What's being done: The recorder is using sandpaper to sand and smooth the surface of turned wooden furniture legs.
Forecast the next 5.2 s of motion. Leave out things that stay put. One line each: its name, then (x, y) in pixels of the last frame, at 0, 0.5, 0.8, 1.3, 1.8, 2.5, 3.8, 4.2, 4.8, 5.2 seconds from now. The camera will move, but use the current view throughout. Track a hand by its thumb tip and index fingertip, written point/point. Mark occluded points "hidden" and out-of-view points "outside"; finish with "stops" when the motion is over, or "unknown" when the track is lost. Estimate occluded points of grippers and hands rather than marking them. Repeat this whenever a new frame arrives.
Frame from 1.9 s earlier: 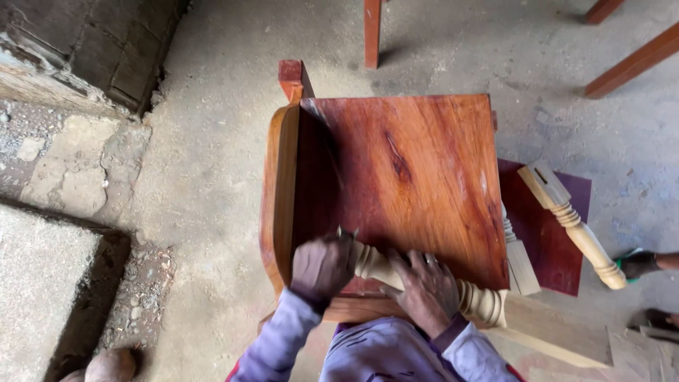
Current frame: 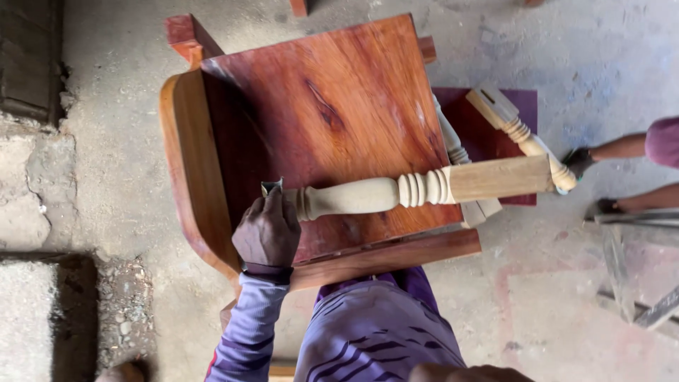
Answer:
pale turned wooden leg: (414, 190) (414, 182) (413, 185) (410, 180) (415, 182) (418, 208) (409, 192) (412, 194) stops
small folded sandpaper piece: (272, 188) (271, 183) (271, 184) (269, 180) (272, 188) (278, 207) (273, 194) (280, 211) (294, 197) (294, 203)
left hand: (286, 197)/(280, 192) (284, 192)/(278, 185) (285, 192)/(278, 186) (282, 195)/(275, 182) (285, 199)/(278, 189) (287, 217)/(283, 204) (281, 209)/(279, 203) (293, 226)/(288, 209) (303, 201)/(297, 205) (299, 208)/(296, 210)

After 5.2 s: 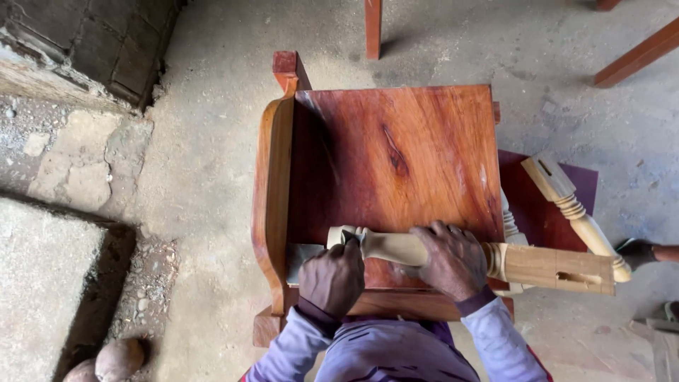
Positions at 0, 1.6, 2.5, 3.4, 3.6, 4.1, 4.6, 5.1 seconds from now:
small folded sandpaper piece: (351, 238) (351, 226) (352, 233) (346, 227) (341, 215) (327, 242) (356, 232) (354, 209)
left hand: (355, 243)/(351, 245) (359, 238)/(355, 223) (359, 245)/(354, 239) (353, 237)/(348, 241) (351, 226)/(342, 227) (335, 260)/(333, 247) (362, 240)/(360, 230) (360, 233)/(356, 224)

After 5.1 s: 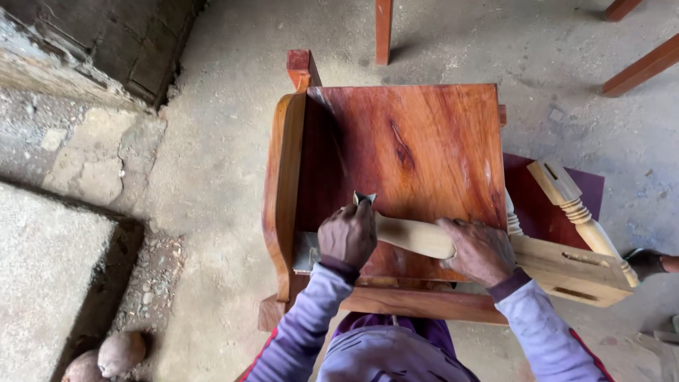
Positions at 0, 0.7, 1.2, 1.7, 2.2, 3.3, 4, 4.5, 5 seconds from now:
pale turned wooden leg: (481, 250) (479, 253) (481, 258) (477, 259) (478, 256) (475, 254) (478, 261) (470, 275) (466, 261)
small folded sandpaper piece: (364, 199) (364, 199) (365, 206) (365, 204) (364, 229) (371, 217) (366, 223) (363, 239) (363, 232)
left hand: (369, 223)/(365, 214) (368, 206)/(364, 198) (366, 213)/(361, 216) (371, 219)/(366, 222) (367, 246)/(367, 224) (377, 231)/(376, 223) (371, 237)/(370, 232) (366, 257)/(364, 246) (369, 248)/(367, 243)
right hand: (443, 266)/(441, 224) (438, 263)/(444, 219) (434, 268)/(443, 219) (430, 273)/(439, 225) (432, 276)/(438, 226) (431, 271)/(439, 227) (435, 272)/(443, 232) (434, 285)/(434, 246) (430, 275)/(437, 225)

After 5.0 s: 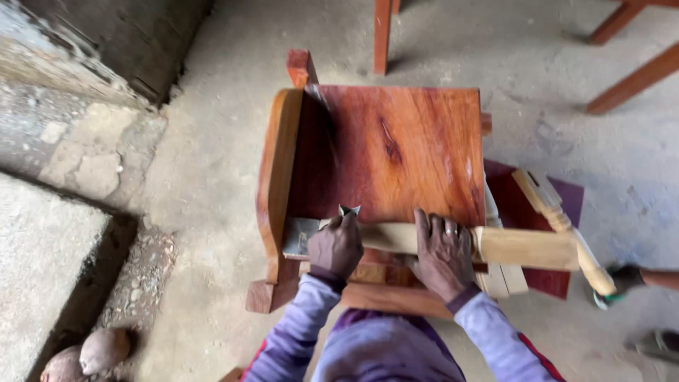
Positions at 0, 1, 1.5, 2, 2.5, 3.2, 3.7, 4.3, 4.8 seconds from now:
pale turned wooden leg: (446, 242) (462, 230) (446, 238) (448, 240) (447, 239) (453, 232) (457, 229) (452, 215) (454, 221)
small folded sandpaper piece: (349, 212) (365, 241) (394, 214) (404, 215) (396, 199) (401, 193) (402, 189) (430, 191) (421, 187)
left hand: (354, 227)/(353, 223) (367, 248)/(363, 251) (382, 230)/(380, 205) (393, 233)/(393, 222) (407, 224)/(406, 210) (404, 211)/(403, 201) (399, 211)/(398, 190) (421, 215)/(429, 198) (405, 206)/(408, 201)
right hand: (412, 257)/(420, 207) (414, 251)/(426, 203) (405, 242)/(421, 207) (410, 247)/(426, 210) (531, 296)/(527, 232) (543, 283)/(537, 242) (541, 286)/(555, 238) stops

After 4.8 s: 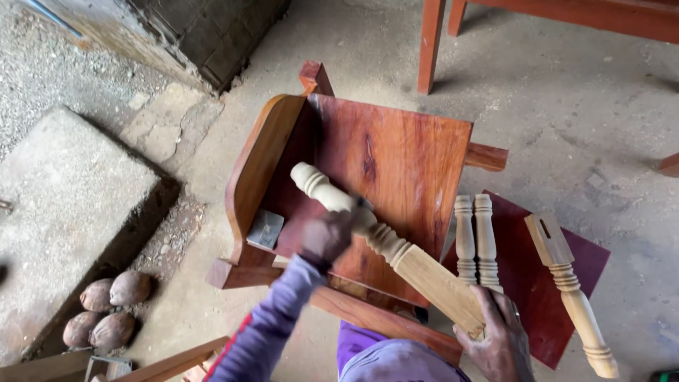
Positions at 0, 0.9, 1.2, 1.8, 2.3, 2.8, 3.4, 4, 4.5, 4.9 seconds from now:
pale turned wooden leg: (386, 243) (387, 241) (387, 244) (387, 246) (387, 252) (389, 256) (381, 250) (385, 245) (390, 251) (394, 268)
small folded sandpaper piece: (362, 205) (369, 205) (374, 216) (338, 184) (328, 184) (326, 182) (370, 218) (329, 181) (327, 187) (326, 199)
left hand: (342, 219)/(347, 215) (353, 218)/(356, 213) (359, 231)/(366, 218) (331, 200)/(333, 195) (328, 201)/(327, 195) (334, 207)/(335, 198) (358, 236)/(368, 223) (335, 215)/(339, 203) (346, 235)/(349, 232) (322, 213)/(325, 204)
right hand: (458, 330)/(475, 283) (457, 330)/(475, 283) (458, 331)/(474, 284) (459, 329)/(481, 286) (456, 327)/(475, 291) (455, 337)/(477, 296) (446, 334)/(472, 290) (452, 332)/(477, 290) (462, 335)/(482, 292) (472, 342)/(495, 305)

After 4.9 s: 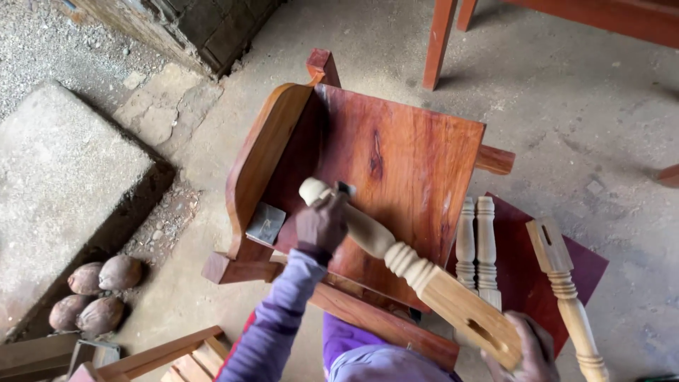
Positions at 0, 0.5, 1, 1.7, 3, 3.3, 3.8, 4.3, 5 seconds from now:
pale turned wooden leg: (407, 265) (419, 274) (397, 261) (372, 235) (361, 233) (363, 236) (361, 237) (358, 237) (361, 231)
small folded sandpaper piece: (345, 190) (362, 211) (352, 214) (329, 187) (294, 163) (301, 168) (313, 181) (343, 215) (349, 210)
left hand: (340, 205)/(343, 196) (352, 238)/(357, 220) (327, 222)/(333, 213) (329, 206)/(330, 199) (299, 197)/(301, 193) (300, 202)/(299, 199) (313, 211)/(316, 204) (330, 226)/(338, 214) (339, 232)/(344, 225)
right hand: (483, 347)/(512, 313) (501, 343)/(506, 314) (465, 337)/(490, 299) (432, 317)/(460, 278) (407, 306)/(425, 256) (409, 309)/(427, 260) (408, 310)/(426, 259) (378, 288)/(405, 238) (391, 276)/(402, 236)

